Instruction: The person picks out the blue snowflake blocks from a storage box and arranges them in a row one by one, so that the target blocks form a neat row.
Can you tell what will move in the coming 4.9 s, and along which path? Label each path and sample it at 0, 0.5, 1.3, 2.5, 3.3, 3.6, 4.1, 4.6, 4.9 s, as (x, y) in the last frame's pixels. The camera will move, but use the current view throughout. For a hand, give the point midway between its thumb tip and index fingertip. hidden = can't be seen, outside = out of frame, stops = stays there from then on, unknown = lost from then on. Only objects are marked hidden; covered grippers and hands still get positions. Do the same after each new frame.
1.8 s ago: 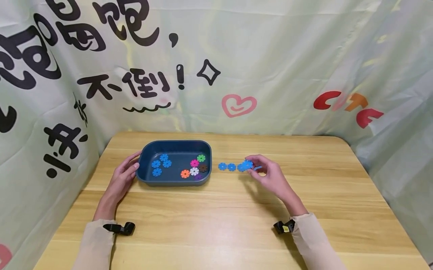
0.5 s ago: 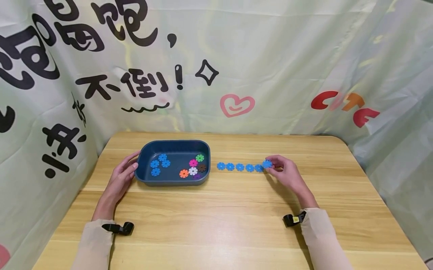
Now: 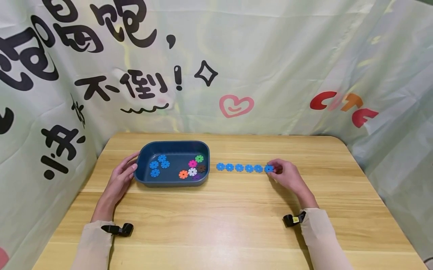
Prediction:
right hand: (273, 170) (273, 171) (271, 168) (245, 170) (222, 171) (211, 170) (192, 167) (179, 164) (174, 162)

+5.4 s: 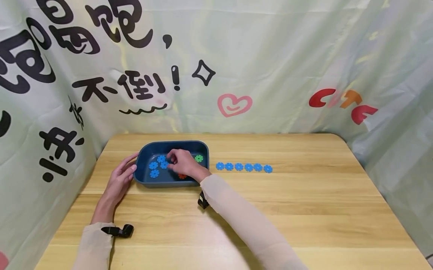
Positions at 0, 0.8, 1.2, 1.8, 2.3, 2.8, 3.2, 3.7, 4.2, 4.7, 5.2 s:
blue snowflake block: (164, 165) (164, 165) (165, 166) (164, 167) hidden hidden hidden hidden (157, 174) (164, 169) (169, 167)
right hand: (169, 163) (167, 165) (168, 167) (165, 170) (156, 172) (160, 173) (152, 180) (156, 178) (159, 171) (165, 166) (170, 169)

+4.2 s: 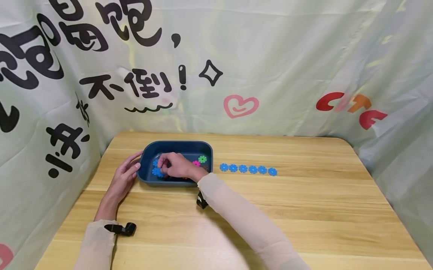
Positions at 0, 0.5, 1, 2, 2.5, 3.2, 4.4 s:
blue snowflake block: (161, 173) (168, 168) (173, 167) (196, 170) (209, 171) (231, 172) (267, 162)
right hand: (163, 170) (169, 166) (175, 169) (198, 171) (211, 173) (233, 173) (271, 164)

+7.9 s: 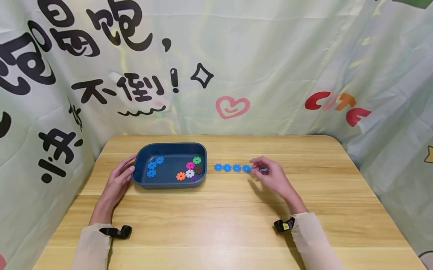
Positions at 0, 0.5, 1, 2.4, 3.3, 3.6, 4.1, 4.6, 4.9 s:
right hand: (255, 168) (238, 172) (215, 170) (170, 165) (158, 170) (154, 171) (153, 174) stops

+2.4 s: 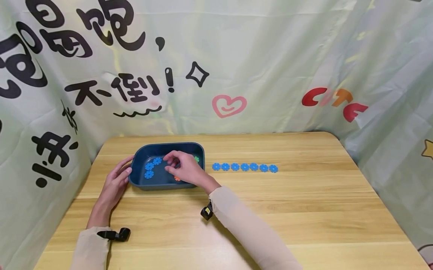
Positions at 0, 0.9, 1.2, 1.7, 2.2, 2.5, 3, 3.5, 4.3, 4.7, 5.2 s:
blue snowflake block: (149, 174) (149, 174) (149, 174) (149, 175) (148, 177) (148, 177) (150, 173) (154, 170) (166, 166) (171, 167) (183, 167)
right hand: (167, 166) (155, 171) (151, 172) (150, 175) (150, 176) (151, 177) (154, 171) (157, 169) (167, 167) (173, 168) (184, 169)

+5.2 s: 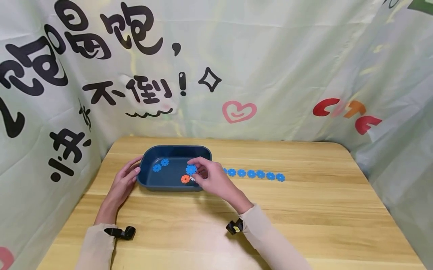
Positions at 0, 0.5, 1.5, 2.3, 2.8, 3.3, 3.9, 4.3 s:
blue snowflake block: (191, 170) (211, 175) (261, 172) (281, 169) (291, 170) (292, 173) (292, 177) (291, 177)
right hand: (192, 172) (213, 177) (264, 173) (285, 171) (296, 170) (296, 174) (295, 178) (295, 178)

